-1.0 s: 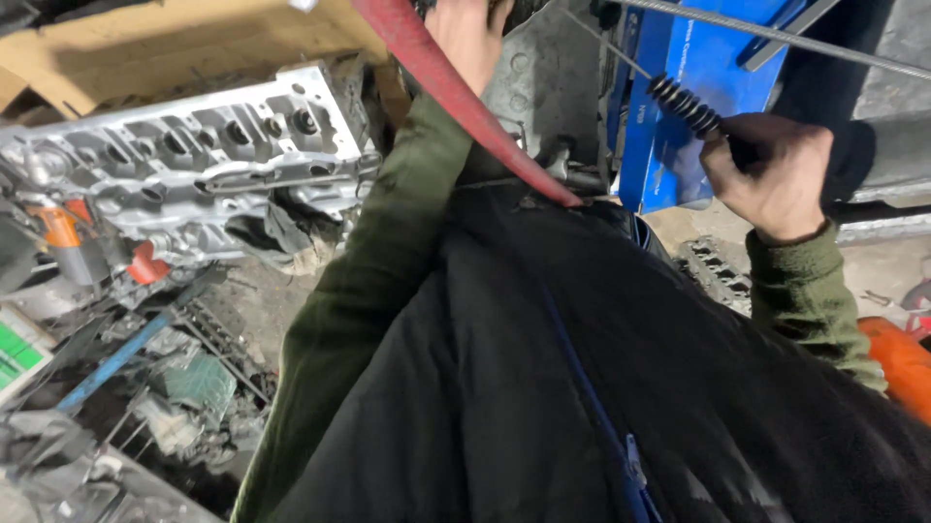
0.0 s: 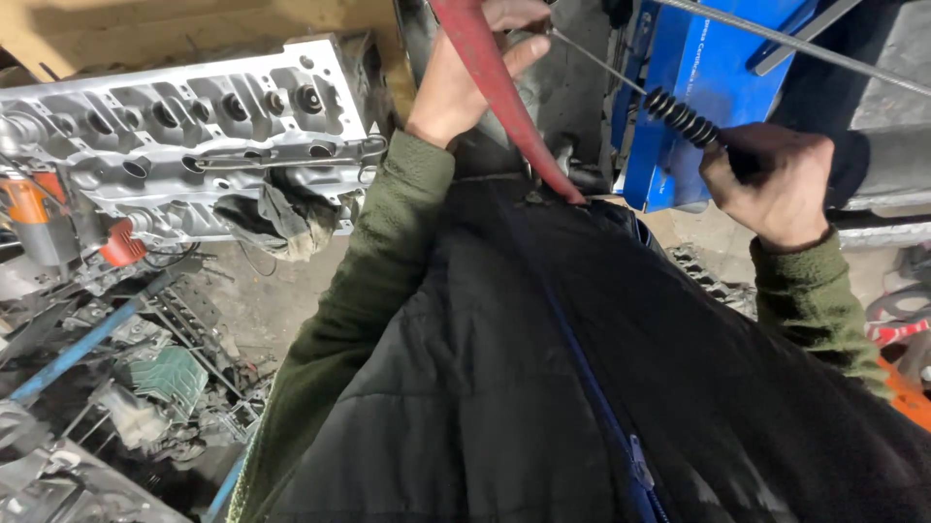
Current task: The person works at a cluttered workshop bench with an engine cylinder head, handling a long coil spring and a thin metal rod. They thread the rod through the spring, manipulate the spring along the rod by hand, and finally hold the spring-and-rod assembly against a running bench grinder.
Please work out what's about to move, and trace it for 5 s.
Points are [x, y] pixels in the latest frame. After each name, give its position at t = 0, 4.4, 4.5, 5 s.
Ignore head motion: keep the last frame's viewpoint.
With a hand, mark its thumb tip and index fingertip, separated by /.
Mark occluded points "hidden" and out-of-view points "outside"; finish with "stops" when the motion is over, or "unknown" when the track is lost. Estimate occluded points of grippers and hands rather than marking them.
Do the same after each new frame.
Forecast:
thin metal rod with black spring-like stack: [681, 118] [734, 129] [735, 126] [729, 131]
right hand: [720, 149]/[723, 148] [792, 141]/[785, 158] [788, 130]/[774, 169] [789, 134]/[783, 170]

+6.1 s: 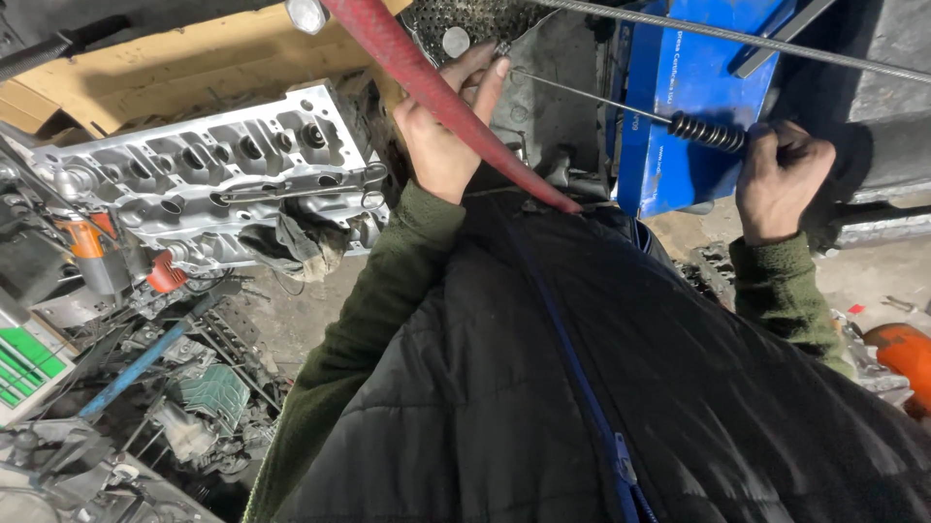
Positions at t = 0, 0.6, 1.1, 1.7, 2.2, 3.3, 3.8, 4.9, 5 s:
thin metal rod with black spring-like stack: [706, 132] [715, 132] [710, 128] [677, 131] [683, 141] [669, 154] [671, 154] [662, 144] [665, 144]
left hand: [502, 71]/[485, 49] [499, 67]/[486, 47] [507, 72]/[498, 51] [551, 98]/[548, 57] outside [524, 120]/[528, 77] [483, 70]/[466, 35] [517, 82]/[512, 62] [519, 88]/[514, 67]
right hand: [764, 128]/[760, 172] [772, 131]/[766, 171] [763, 135]/[760, 173] [710, 165]/[710, 174] [722, 162]/[733, 157] [707, 180]/[713, 177] [712, 175]/[719, 183] [700, 173]/[702, 170] [701, 172]/[704, 169]

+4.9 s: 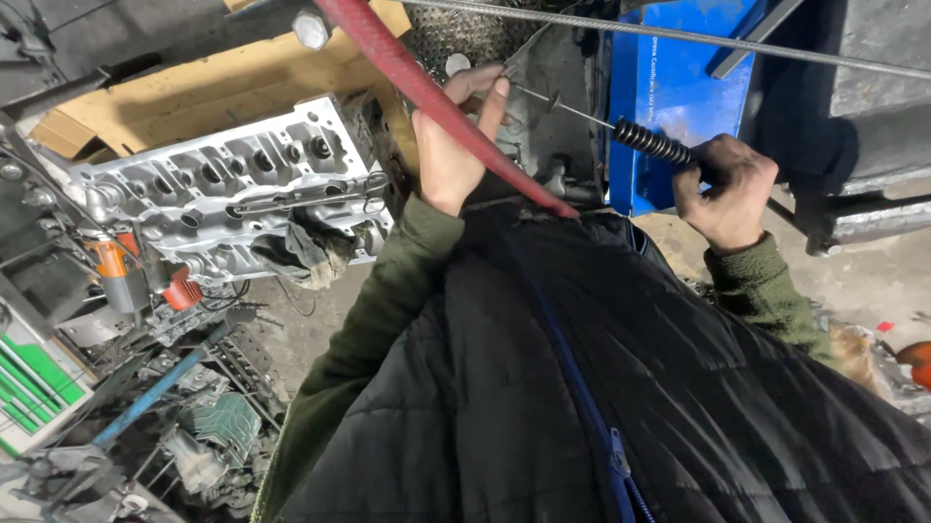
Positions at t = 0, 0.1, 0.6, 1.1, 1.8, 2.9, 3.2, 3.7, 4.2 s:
thin metal rod with black spring-like stack: [652, 144] [655, 143] [654, 141] [680, 169] [674, 155] [634, 150] [683, 152] [691, 142] [658, 159]
left hand: [504, 84]/[500, 68] [507, 90]/[502, 72] [520, 100]/[507, 73] [488, 8]/[473, 10] outside [521, 98]/[509, 73] [482, 63]/[483, 63] outside/[504, 9] [507, 92]/[497, 81]
right hand: [691, 169]/[693, 166] [692, 168]/[695, 165] [692, 169]/[696, 167] [697, 196]/[703, 207] [704, 190]/[707, 199] [674, 185]/[679, 182] [694, 186]/[700, 199] [710, 186]/[703, 202] [696, 193]/[699, 198]

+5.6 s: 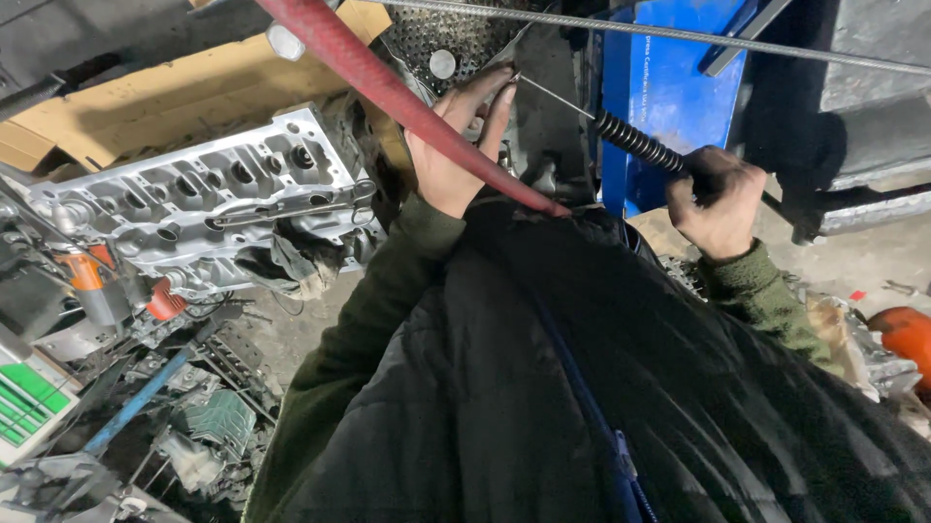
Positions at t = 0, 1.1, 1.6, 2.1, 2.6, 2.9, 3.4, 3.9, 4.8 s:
thin metal rod with black spring-like stack: [639, 144] [652, 163] [654, 174] [650, 164] [667, 167] [640, 220] [619, 228] [624, 217] [494, 321]
dirty grey rag: [291, 261] [291, 261] [291, 261] [291, 261] [291, 261] [291, 261] [291, 261] [291, 261] [308, 284]
small round silver metal cap: hidden hidden hidden hidden [431, 179] [492, 248] [479, 249] [501, 231] hidden
right hand: [681, 179]/[687, 179] [693, 184]/[706, 195] [699, 197]/[711, 206] [698, 197]/[707, 207] [709, 202]/[718, 199] [676, 236]/[686, 241] [660, 239]/[670, 237] [669, 231]/[678, 229] [535, 332]/[550, 327]

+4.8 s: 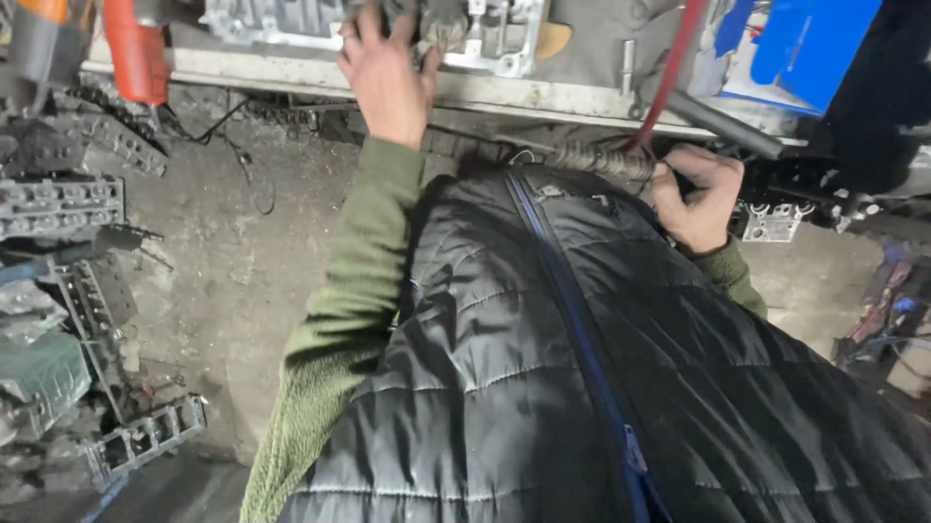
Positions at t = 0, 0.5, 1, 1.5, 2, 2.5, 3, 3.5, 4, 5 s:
thin metal rod with black spring-like stack: [604, 161] [527, 214] [531, 259] [395, 248] [211, 255] [61, 358] [42, 447] [53, 497] outside outside
dirty grey rag: [429, 26] [318, 146] [542, 115] [404, 182] hidden hidden hidden hidden hidden hidden
left hand: [434, 48]/[398, 6] [317, 142]/[317, 131] [518, 171]/[522, 153] [289, 243]/[308, 235] [134, 307]/[127, 297] [23, 440]/[20, 435] [54, 490]/[66, 490] [87, 503]/[86, 506] outside outside
right hand: [659, 169]/[669, 175] [563, 236]/[569, 239] [565, 285]/[567, 285] [466, 253]/[489, 248] [293, 214]/[295, 198] [100, 286]/[90, 275] [27, 398]/[26, 389] [14, 483]/[10, 475] outside outside

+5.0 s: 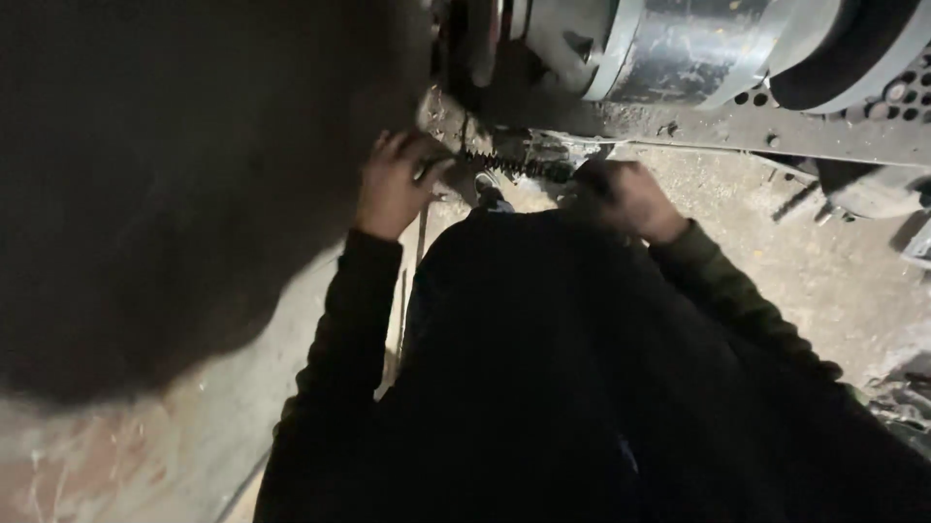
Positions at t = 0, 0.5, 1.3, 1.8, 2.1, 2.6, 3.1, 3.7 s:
thin metal rod with black spring-like stack: [506, 166] [545, 132] [521, 121] [519, 123] [517, 127] [516, 122] [506, 110] [543, 111]
left hand: [447, 161]/[434, 143] [426, 82]/[424, 63] [397, 51]/[400, 84] [389, 50]/[390, 76] [386, 56]/[390, 70] [384, 52]/[387, 72] [394, 79]/[386, 67] [427, 87]/[413, 73]
right hand: [580, 193]/[579, 174] [594, 160]/[596, 134] [575, 169]/[575, 140] [579, 159]/[575, 145] [576, 163]/[574, 144] [584, 160]/[587, 149] [590, 154]/[595, 138] [626, 142]/[633, 124]

